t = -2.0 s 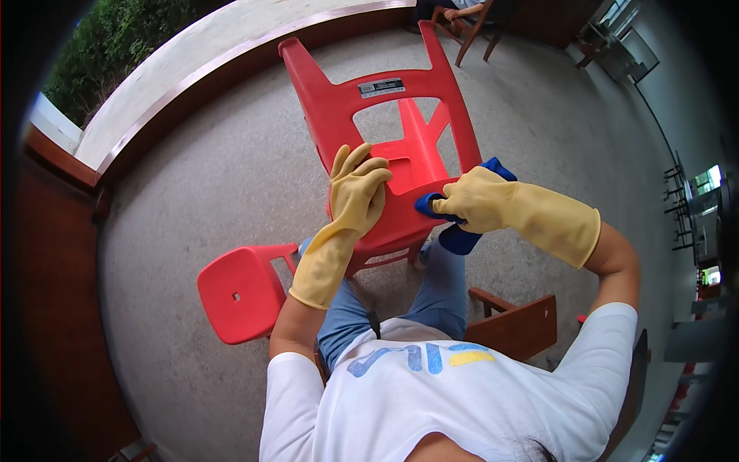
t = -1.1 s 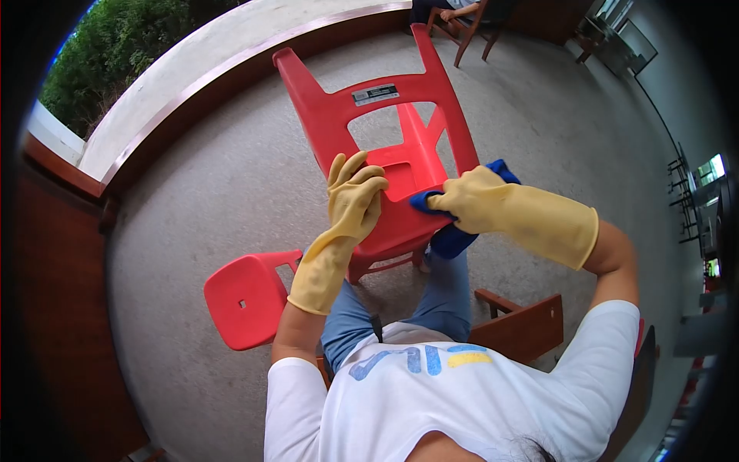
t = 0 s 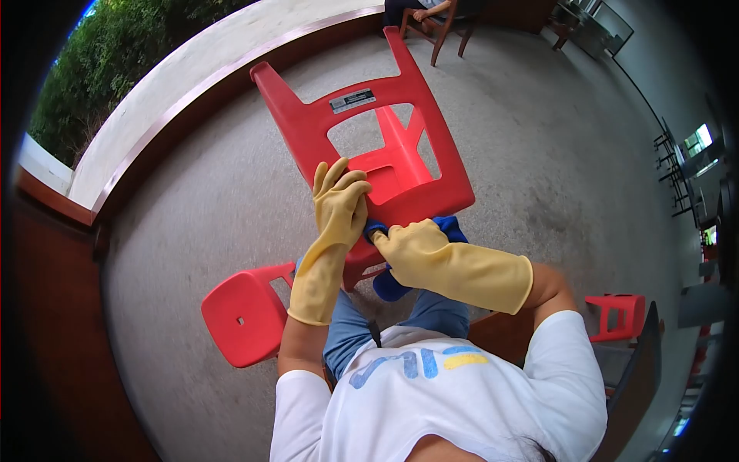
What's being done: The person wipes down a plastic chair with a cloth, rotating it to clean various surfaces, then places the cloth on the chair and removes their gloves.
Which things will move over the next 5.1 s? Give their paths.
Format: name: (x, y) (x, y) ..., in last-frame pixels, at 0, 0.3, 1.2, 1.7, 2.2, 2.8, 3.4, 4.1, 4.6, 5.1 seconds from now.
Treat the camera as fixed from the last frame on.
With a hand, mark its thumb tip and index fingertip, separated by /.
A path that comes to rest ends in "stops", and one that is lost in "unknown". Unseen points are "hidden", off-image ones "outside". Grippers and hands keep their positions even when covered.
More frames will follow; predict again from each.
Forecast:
red plastic stool: (372, 156) (372, 156) (393, 149) (377, 159) (369, 156) stops
blue cloth: (413, 248) (456, 231) (485, 262) (478, 250) (457, 236) (456, 242) (455, 241) (452, 243) (447, 240) (468, 227)
left hand: (362, 191)/(367, 190) (361, 190)/(367, 189) (406, 205)/(405, 188) (373, 205)/(376, 189) (390, 205)/(378, 198) (391, 204)/(375, 207) stops
right hand: (397, 261)/(378, 231) (453, 233)/(442, 194) (509, 254)/(486, 225) (480, 254)/(468, 212) (449, 236)/(442, 197) (453, 242)/(435, 208) (450, 251)/(431, 214) (457, 238)/(424, 216) (448, 245)/(416, 223) (465, 217)/(444, 193)

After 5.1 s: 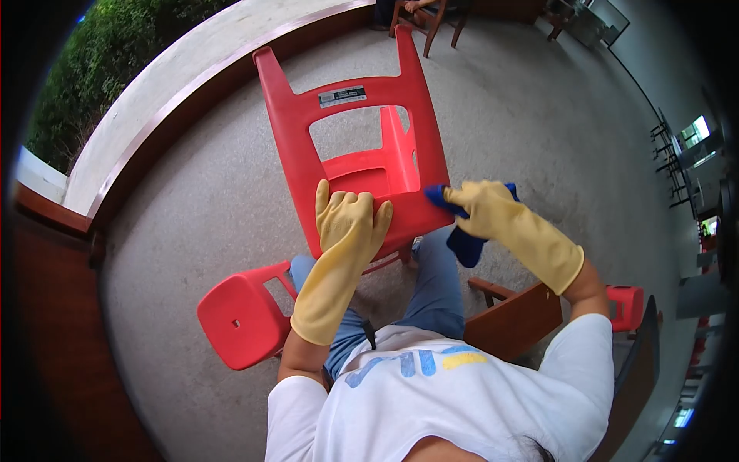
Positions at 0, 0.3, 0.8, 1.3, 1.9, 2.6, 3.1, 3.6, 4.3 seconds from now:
red plastic stool: (358, 151) (358, 152) (356, 153) (355, 154) (352, 161) (346, 166) (341, 168) stops
blue cloth: (465, 225) (456, 212) (465, 211) (454, 229) (423, 237) (423, 264) (429, 240) (427, 239) (421, 220)
left hand: (384, 202)/(368, 210) (383, 202)/(368, 210) (384, 204)/(366, 210) (379, 204)/(364, 210) (334, 213)/(323, 208) (331, 212)/(320, 211) (331, 206)/(321, 210) (331, 201)/(320, 210) (334, 195)/(323, 211)
right hand: (462, 216)/(439, 191) (454, 210)/(431, 177) (459, 191)/(435, 164) (450, 234)/(422, 200) (423, 244)/(390, 218) (411, 255)/(378, 225) (434, 254)/(395, 235) (427, 257)/(387, 241) (407, 258)/(375, 251)

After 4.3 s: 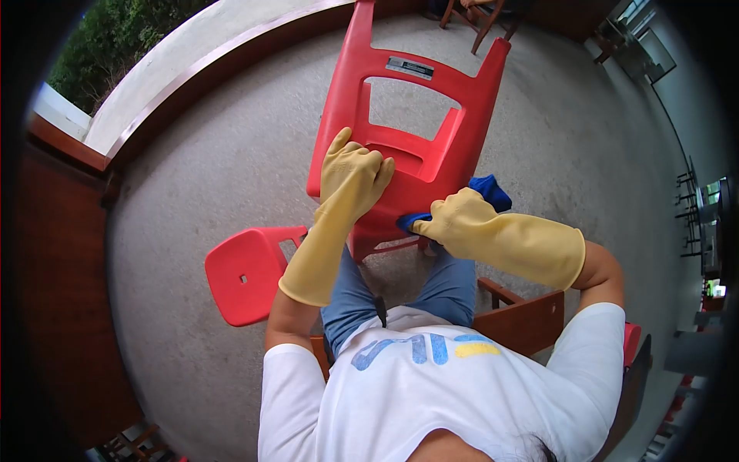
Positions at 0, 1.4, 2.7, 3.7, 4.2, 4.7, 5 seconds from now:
red plastic stool: (400, 129) (403, 128) (412, 123) (419, 125) (418, 124) (411, 133) (417, 130)
blue cloth: (468, 202) (481, 217) (482, 227) (503, 155) (494, 127) stops
left hand: (390, 159)/(374, 173) (396, 158)/(380, 173) (399, 158)/(384, 171) (418, 166)/(402, 183) (431, 167)/(418, 182) (332, 152)/(308, 139) (335, 145)/(358, 148)
right hand: (447, 237)/(417, 225) (482, 225)/(444, 210) (479, 188)/(456, 157) (502, 134)/(488, 102) (472, 100)/(459, 80) (472, 108)/(459, 76) (473, 107)/(460, 75)

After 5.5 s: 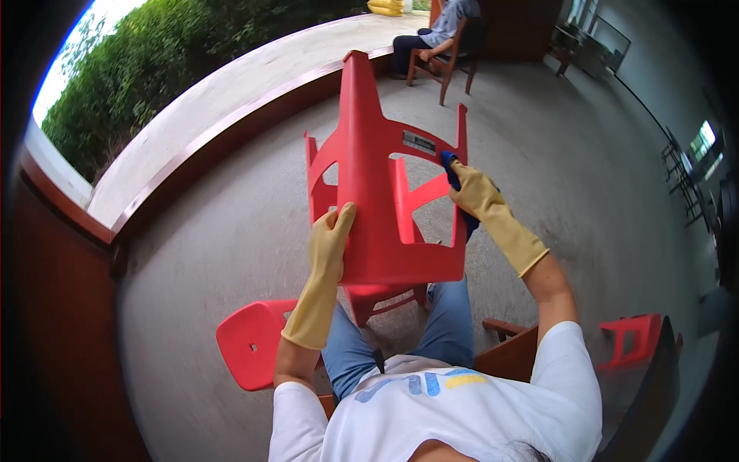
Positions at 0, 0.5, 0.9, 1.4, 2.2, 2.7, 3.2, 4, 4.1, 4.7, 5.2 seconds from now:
red plastic stool: (390, 191) (419, 189) (402, 182) (433, 193) (431, 193) (438, 201) (433, 201) (415, 194) (410, 195) (408, 191) (399, 199)
blue cloth: (462, 196) (476, 223) (451, 222) (488, 227) (486, 229) (470, 251) (486, 254) (469, 208) (489, 220) (452, 209) (434, 211)
left hand: (348, 206)/(352, 223) (340, 190)/(328, 187) (434, 215)/(413, 197) (412, 234)/(412, 214) (416, 231)/(412, 213) (422, 203)/(410, 208) (362, 164)/(367, 177) (363, 220)/(380, 219) (360, 226)/(379, 225) (361, 230)/(386, 236) (364, 230)/(385, 239)
right hand: (453, 187)/(451, 155) (466, 215)/(464, 185) (443, 206)/(436, 177) (481, 213)/(472, 181) (464, 226)/(457, 191) (467, 249)/(464, 213) (483, 241)/(485, 209) (472, 226)/(448, 205) (449, 257)/(429, 250) (420, 226)/(395, 224) (392, 170)/(366, 160)

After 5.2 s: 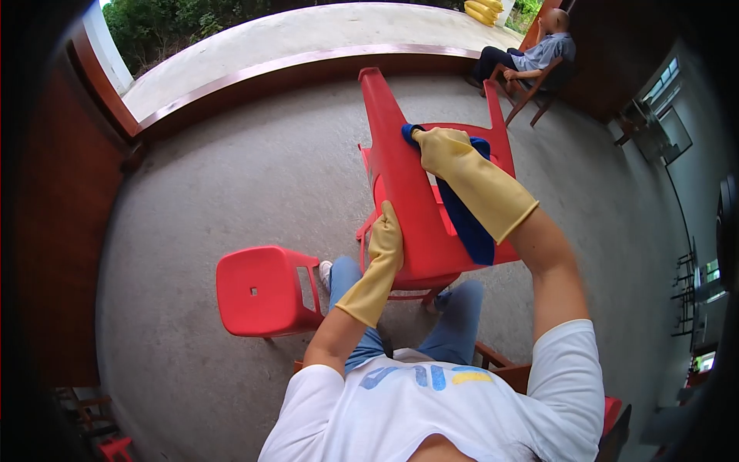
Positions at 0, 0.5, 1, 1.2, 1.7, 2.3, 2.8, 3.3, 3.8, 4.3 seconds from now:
blue cloth: (460, 208) (471, 205) (453, 200) (433, 161) (428, 170) (462, 193) (432, 162) (428, 154) (460, 189) (445, 195)
right hand: (436, 154)/(414, 134) (442, 214)/(419, 198) (419, 149)/(410, 133) (415, 132)/(407, 120) (410, 133)/(404, 127) (440, 210)/(417, 189) (418, 138)/(410, 124) (413, 120)/(400, 104) (422, 211)/(403, 197) (424, 180)/(399, 165)

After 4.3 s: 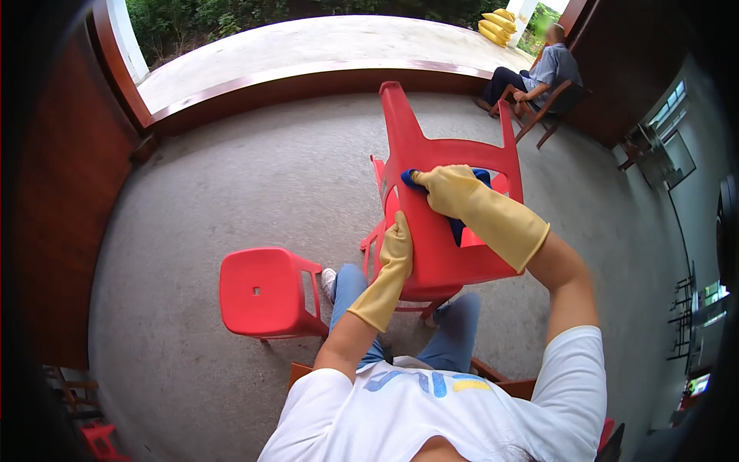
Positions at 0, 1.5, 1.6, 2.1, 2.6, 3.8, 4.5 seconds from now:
red plastic stool: (445, 194) (474, 203) (474, 203) (474, 203) (474, 203) (474, 203) (481, 204)
blue cloth: (456, 206) (530, 259) (531, 260) (556, 254) (542, 248) (527, 287) (543, 296)
left hand: (399, 210)/(411, 230) (406, 225)/(385, 211) (441, 238)/(421, 205) (513, 260)/(501, 253) (528, 244)/(519, 237) (549, 315)/(551, 270) (510, 252)/(506, 234)
right hand: (437, 189)/(414, 174) (558, 266)/(568, 217) (559, 268)/(567, 220) (583, 252)/(600, 225) (579, 258)/(586, 232) (545, 267)/(529, 239) (534, 293)/(549, 261)

